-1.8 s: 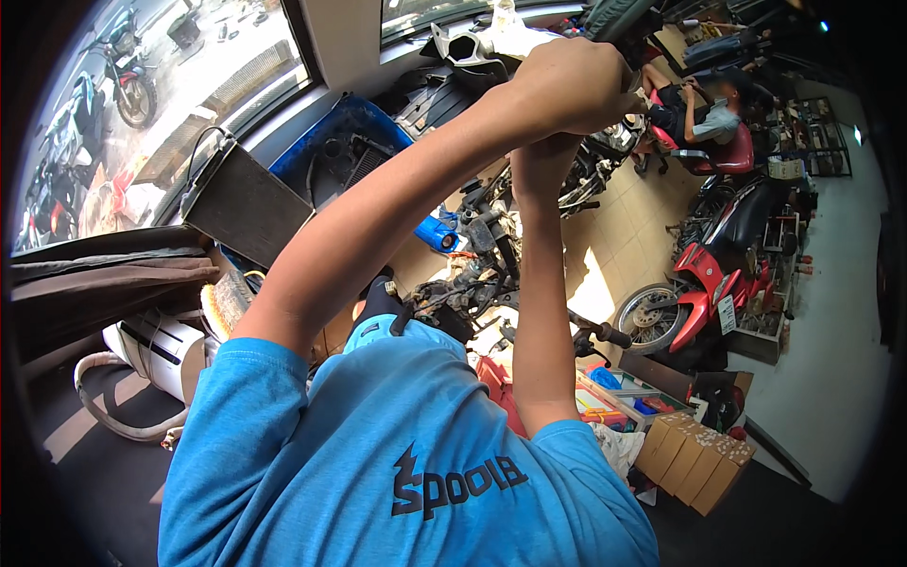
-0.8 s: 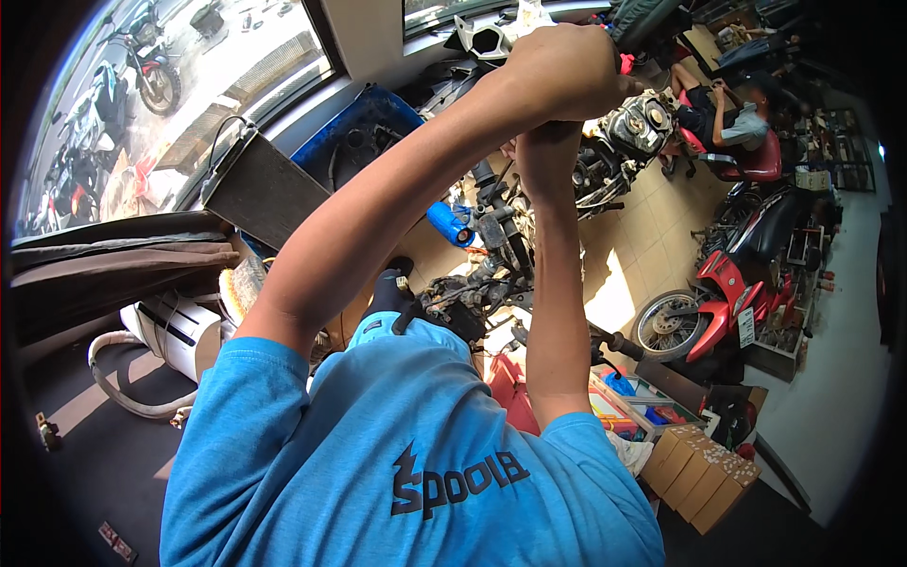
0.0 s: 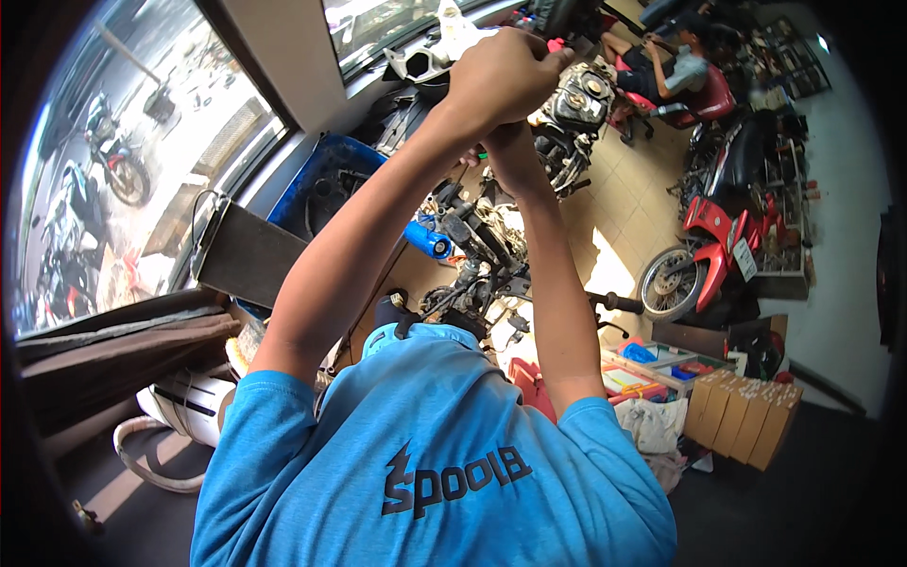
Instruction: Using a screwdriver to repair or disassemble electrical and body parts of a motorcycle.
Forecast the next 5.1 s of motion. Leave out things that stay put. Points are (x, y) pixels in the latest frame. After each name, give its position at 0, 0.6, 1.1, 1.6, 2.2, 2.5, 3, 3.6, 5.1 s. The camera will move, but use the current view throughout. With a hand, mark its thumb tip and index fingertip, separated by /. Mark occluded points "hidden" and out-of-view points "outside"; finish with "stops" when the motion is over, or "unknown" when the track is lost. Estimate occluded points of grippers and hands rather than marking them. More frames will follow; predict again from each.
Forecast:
green-handled screwdriver: hidden (648, 358) (567, 383) (526, 369) (533, 378) (529, 377) (538, 393) (523, 400) (501, 362)
left hand: (565, 61)/(539, 69) (399, 209)/(403, 218) (393, 257)/(402, 260) (382, 268)/(391, 268) (378, 280)/(388, 281) (370, 287)/(379, 288) (418, 324)/(421, 337) (525, 376)/(528, 391) (516, 345)/(528, 361)
right hand: (456, 115)/(457, 109) (689, 345)/(671, 357) (603, 380)/(590, 381) (554, 359)/(537, 356) (551, 368)/(539, 369) (545, 367)/(535, 366) (561, 389)/(552, 388) (518, 400)/(528, 399) (499, 362)/(510, 360)

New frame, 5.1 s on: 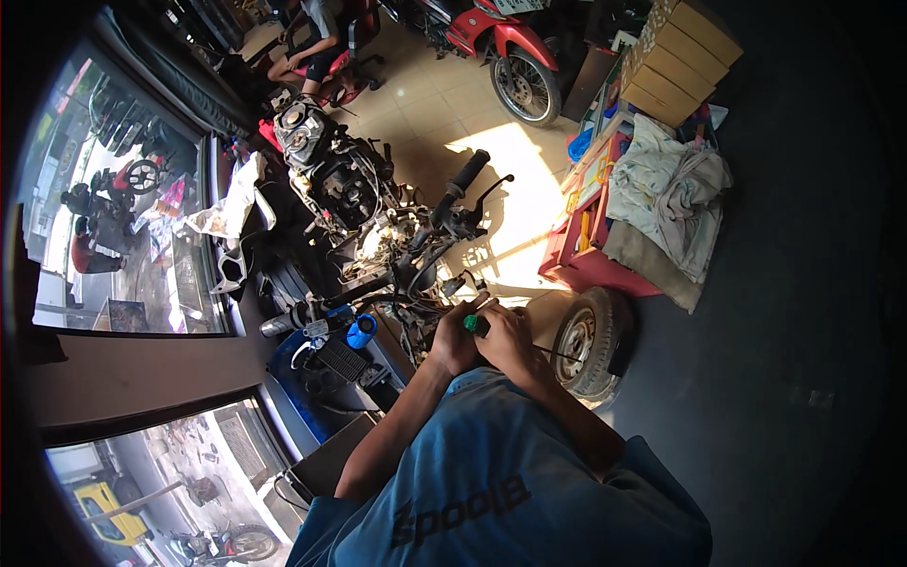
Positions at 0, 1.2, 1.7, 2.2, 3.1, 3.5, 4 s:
green-handled screwdriver: (478, 326) (484, 309) (477, 326) (464, 400) (513, 434) (514, 442) (520, 438)
left hand: (469, 303)/(491, 297) (468, 339)/(471, 324) (466, 351)/(469, 337) (450, 410)/(457, 398) (502, 426)/(509, 422) (504, 432)/(510, 427) (509, 428)/(517, 425)
right hand: (475, 328)/(480, 315) (480, 329)/(483, 323) (470, 351)/(470, 342) (456, 418)/(457, 406) (499, 438)/(502, 430) (500, 445)/(499, 437) (509, 441)/(509, 434)

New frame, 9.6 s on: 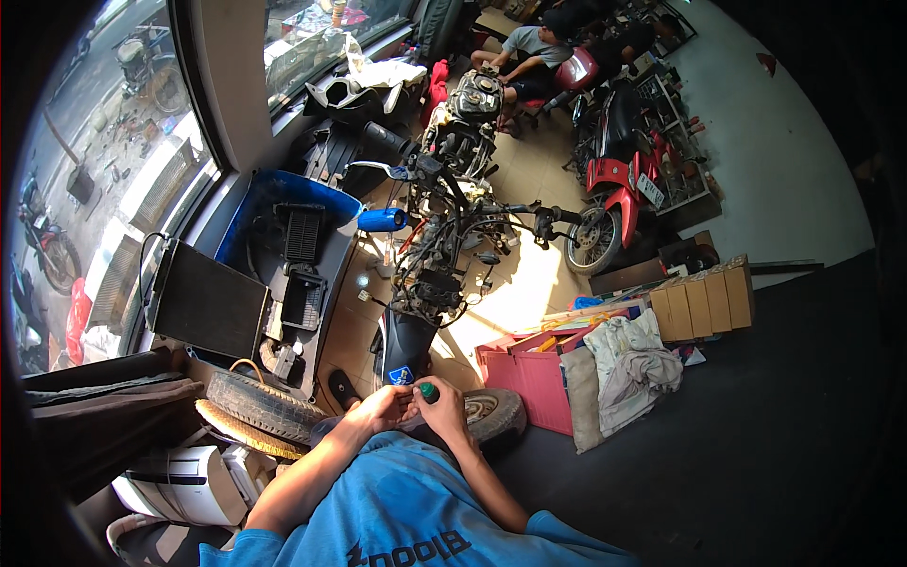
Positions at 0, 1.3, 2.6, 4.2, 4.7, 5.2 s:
green-handled screwdriver: (429, 393) (422, 390) (425, 386) (381, 383) stops
left hand: (411, 388)/(419, 392) (405, 383)/(411, 387) (409, 374)/(415, 394) (375, 363)/(381, 380) (369, 362)/(377, 378) (365, 360)/(375, 376)
right hand: (420, 388)/(424, 385) (415, 388)/(419, 381) (413, 376)/(419, 368) (450, 369)/(449, 363) (458, 370)/(457, 363) (449, 368)/(447, 362)

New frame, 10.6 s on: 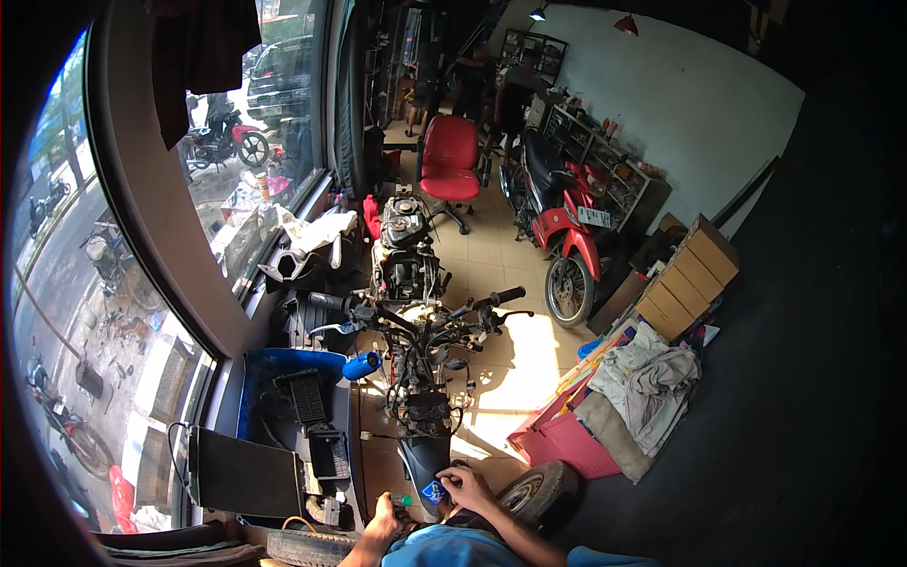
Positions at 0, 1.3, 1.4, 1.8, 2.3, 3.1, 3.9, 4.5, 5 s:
green-handled screwdriver: (404, 500) (418, 499) (426, 501) (475, 470) (507, 452) (510, 403) (517, 309) (531, 262) (511, 222)
left hand: (388, 490)/(407, 499) (399, 485)/(411, 490) (411, 473)/(420, 480) (480, 442)/(477, 447) (514, 422)/(513, 429) (521, 383)/(517, 395) (521, 296)/(521, 310) (529, 249)/(531, 259) (512, 212)/(515, 221)
right hand: (445, 479)/(442, 474) (566, 213)/(559, 213) (572, 195)/(565, 196) (603, 198)/(596, 199) (609, 210)/(604, 212) (583, 209)/(579, 210) (579, 173)/(577, 173) (585, 154)/(582, 154) (579, 139)/(577, 139)

